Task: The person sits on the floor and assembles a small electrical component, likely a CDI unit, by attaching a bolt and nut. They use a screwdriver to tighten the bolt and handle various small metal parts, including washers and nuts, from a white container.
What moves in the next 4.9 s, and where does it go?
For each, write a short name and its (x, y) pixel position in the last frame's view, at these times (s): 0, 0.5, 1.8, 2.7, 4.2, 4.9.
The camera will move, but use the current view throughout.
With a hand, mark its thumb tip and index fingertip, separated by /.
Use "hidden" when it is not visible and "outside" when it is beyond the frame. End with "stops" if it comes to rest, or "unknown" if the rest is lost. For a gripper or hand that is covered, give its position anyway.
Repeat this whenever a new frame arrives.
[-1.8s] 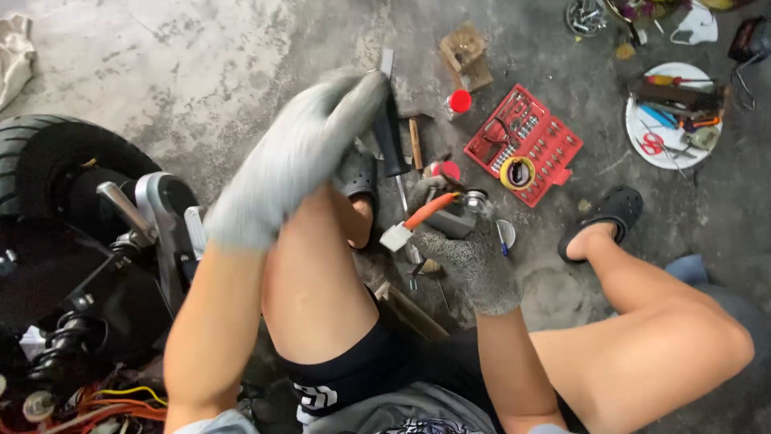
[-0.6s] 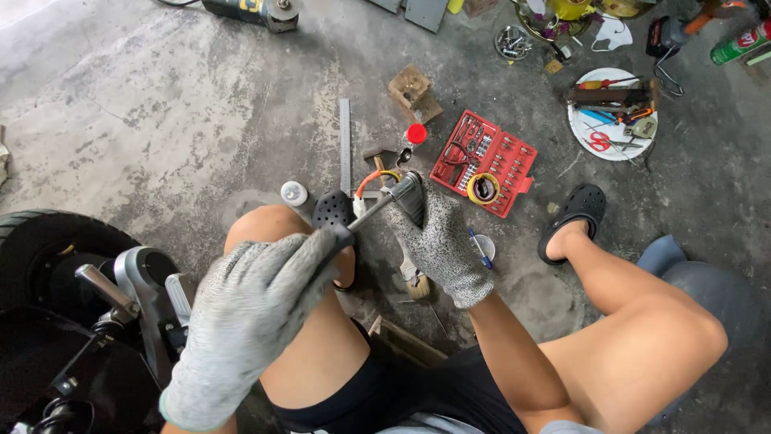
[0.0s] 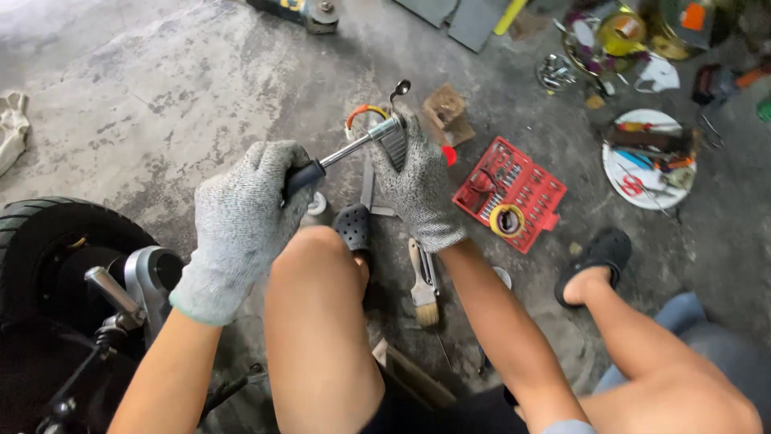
gray finned CDI unit with wires: (393, 142) (356, 142) (337, 136) (338, 140) (335, 159) (330, 157)
ratchet wrench with black handle: (322, 165) (318, 161) (309, 165) (308, 166) (297, 164) (299, 174)
small dark metal bracket: (400, 90) (349, 103) (327, 97) (329, 95) (326, 118) (330, 111)
left hand: (318, 192)/(302, 163) (320, 164)/(312, 152) (313, 167)/(300, 163) (304, 160)/(297, 166) (280, 179)/(277, 156) (294, 180)/(291, 187)
right hand: (371, 149)/(396, 109) (349, 157)/(358, 130) (335, 155)/(342, 129) (335, 163)/(341, 133) (327, 177)/(338, 167) (321, 177)/(332, 166)

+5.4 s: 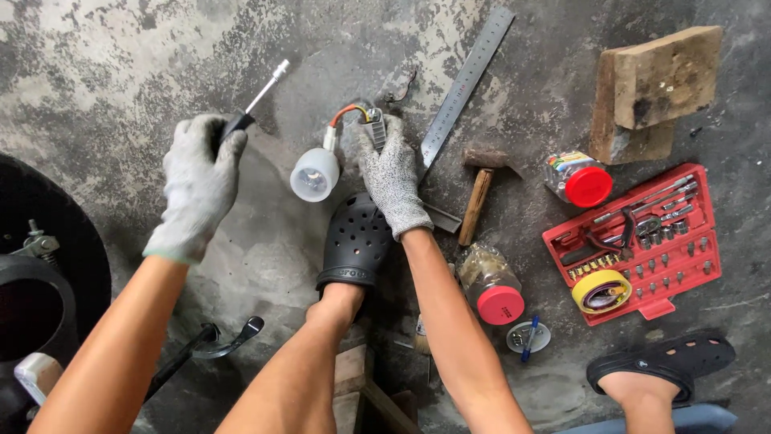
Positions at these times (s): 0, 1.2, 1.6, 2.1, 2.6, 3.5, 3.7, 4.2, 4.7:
gray finned CDI unit with wires: (377, 130) (384, 115) stops
ratchet wrench with black handle: (246, 115) (269, 90) stops
white plastic container of washers: (316, 174) (326, 175) (324, 178) (323, 173) (343, 172) (288, 230) (253, 226) (265, 214) (301, 176)
round translucent container lid: (311, 182) (322, 174) (310, 180) (268, 163) (289, 162) (283, 164) (279, 164) (287, 148) (321, 129)
left hand: (245, 139)/(233, 130) (336, 197)/(312, 149) (328, 199)/(317, 148) (296, 166)/(264, 142) (307, 186)/(274, 134) (314, 246)/(281, 201) (281, 234)/(245, 201) (290, 222)/(251, 185) (313, 200)/(285, 156)
right hand: (355, 132)/(371, 120) (321, 180)/(329, 140) (324, 179)/(328, 144) (318, 183)/(331, 139) (319, 195)/(347, 140) (300, 258)/(282, 198) (289, 205)/(282, 158) (300, 166)/(303, 141) (348, 162)/(358, 135)

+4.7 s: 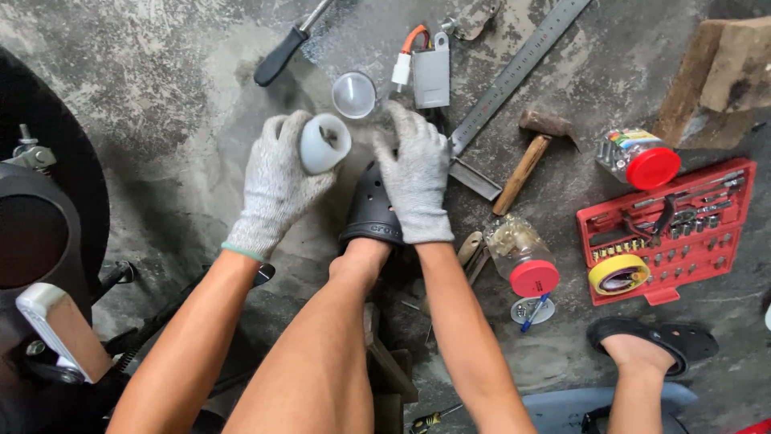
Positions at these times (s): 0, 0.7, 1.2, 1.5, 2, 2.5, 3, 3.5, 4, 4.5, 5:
white plastic container of washers: (324, 143) (343, 116) (341, 119) (339, 118) (339, 114) (337, 119) (337, 117) (319, 113) (324, 123) (344, 112) (343, 111)
left hand: (332, 172)/(307, 118) (330, 151)/(301, 86) (330, 151)/(301, 91) (329, 155)/(299, 94) (328, 151)/(301, 88) (326, 151)/(299, 91) (326, 149)/(300, 88) (321, 145)/(292, 95) (330, 150)/(302, 102) (340, 144)/(316, 92) (340, 140)/(316, 92)
right hand: (377, 133)/(391, 102) (358, 119)/(374, 84) (359, 119)/(375, 87) (359, 116)/(376, 84) (361, 117)/(379, 86) (354, 119)/(382, 87) (361, 114)/(384, 91) (367, 112)/(385, 87) (369, 115)/(386, 89) stops

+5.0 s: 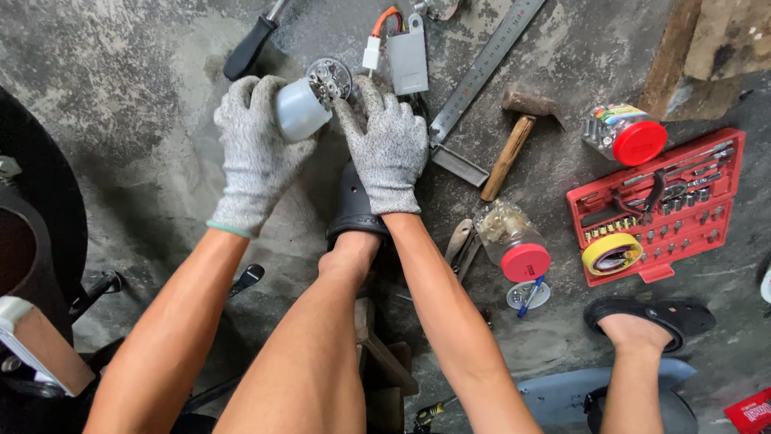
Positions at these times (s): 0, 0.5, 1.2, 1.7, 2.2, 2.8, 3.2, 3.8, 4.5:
gray finned CDI unit with wires: (408, 63) (408, 63) (408, 63) (397, 86) (390, 90) stops
white plastic container of washers: (302, 108) (297, 103) (301, 125) (269, 170) (260, 162) stops
short silver bolt: (422, 6) (422, 6) (422, 6) (422, 6) (413, 35) (321, 241) (315, 250) (306, 264) (251, 255)
left hand: (315, 134)/(283, 85) (310, 129)/(275, 78) (332, 148)/(286, 92) (315, 183)/(262, 134) (307, 220)/(239, 154) (349, 223)/(356, 204) (352, 221)/(362, 211) (341, 230)/(352, 219) (290, 219)/(307, 217)
right hand: (341, 106)/(363, 80) (340, 105)/(364, 78) (368, 121)/(379, 105) (380, 105)/(441, 50) (415, 23)/(441, 12) (381, 206)/(376, 191) (364, 226)/(356, 200) (351, 244)/(351, 213) (367, 132)/(379, 107)

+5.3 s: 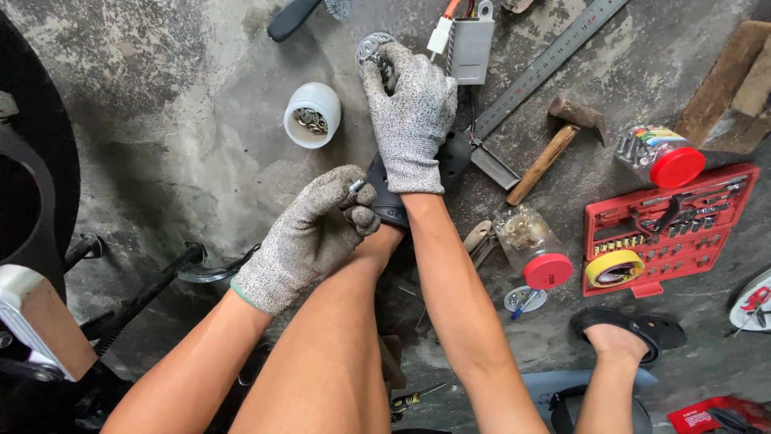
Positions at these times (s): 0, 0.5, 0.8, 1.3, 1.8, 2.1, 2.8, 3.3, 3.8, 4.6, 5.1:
gray finned CDI unit with wires: (470, 51) (470, 51) (470, 51) (470, 51) (470, 51) (470, 51) (463, 45) (446, 145) (449, 192) (456, 195) (468, 191)
short silver bolt: (357, 186) (356, 166) (383, 157) (399, 163) (398, 164) (394, 160) (381, 162) (396, 166) (412, 187) (419, 189) (429, 185)
small silver washer: hidden hidden (406, 137) (403, 160) (401, 163) (398, 160) (384, 162) (398, 166) (407, 172) (421, 183) (432, 173)
left hand: (338, 183)/(354, 174) (345, 171)/(356, 161) (374, 169)/(378, 148) (391, 174)/(395, 152) (393, 174)/(396, 151) (389, 168)/(394, 148) (380, 168)/(384, 152) (386, 175)/(386, 141) (403, 218)/(405, 161) (421, 210)/(419, 155) (423, 207)/(418, 165)
right hand: (366, 67)/(384, 53) (381, 108)/(388, 92) (407, 151)/(411, 133) (409, 168)/(412, 156) (412, 176)/(413, 158) (409, 181)/(411, 161) (433, 60)/(497, 27) (421, 165)/(471, 124) (419, 211)/(455, 177) (419, 219)/(460, 185) (431, 211)/(471, 183)

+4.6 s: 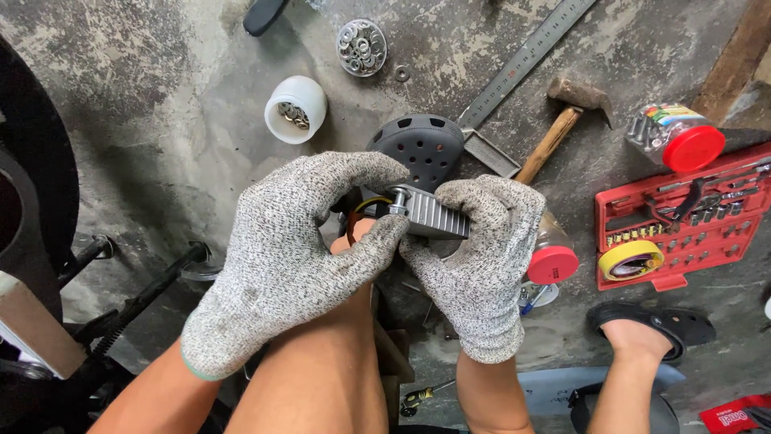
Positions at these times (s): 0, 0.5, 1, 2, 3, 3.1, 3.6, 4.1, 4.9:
gray finned CDI unit with wires: (431, 213) (442, 211) (436, 215) (420, 229) (426, 236) (425, 237) (459, 168) (465, 48) (465, 39)
short silver bolt: (398, 203) (408, 199) (402, 192) hidden hidden hidden (363, 177) (340, 73) (346, 36)
small silver washer: (399, 197) (410, 185) (405, 187) hidden hidden hidden hidden hidden hidden
left hand: (400, 226)/(396, 166) (401, 223)/(394, 177) (393, 210)/(387, 163) (359, 235)/(395, 181) (400, 225)/(409, 201) (398, 225)/(407, 202) (363, 194)/(366, 169) (327, 82)/(328, 64) (330, 54)/(335, 36)
right hand: (406, 229)/(446, 195) (418, 221)/(457, 192) (410, 231)/(456, 193) (411, 256)/(436, 197) (423, 265)/(426, 210) (423, 264)/(427, 209) (451, 196)/(470, 145) (447, 81)/(488, 31) (372, 140)/(387, 108)

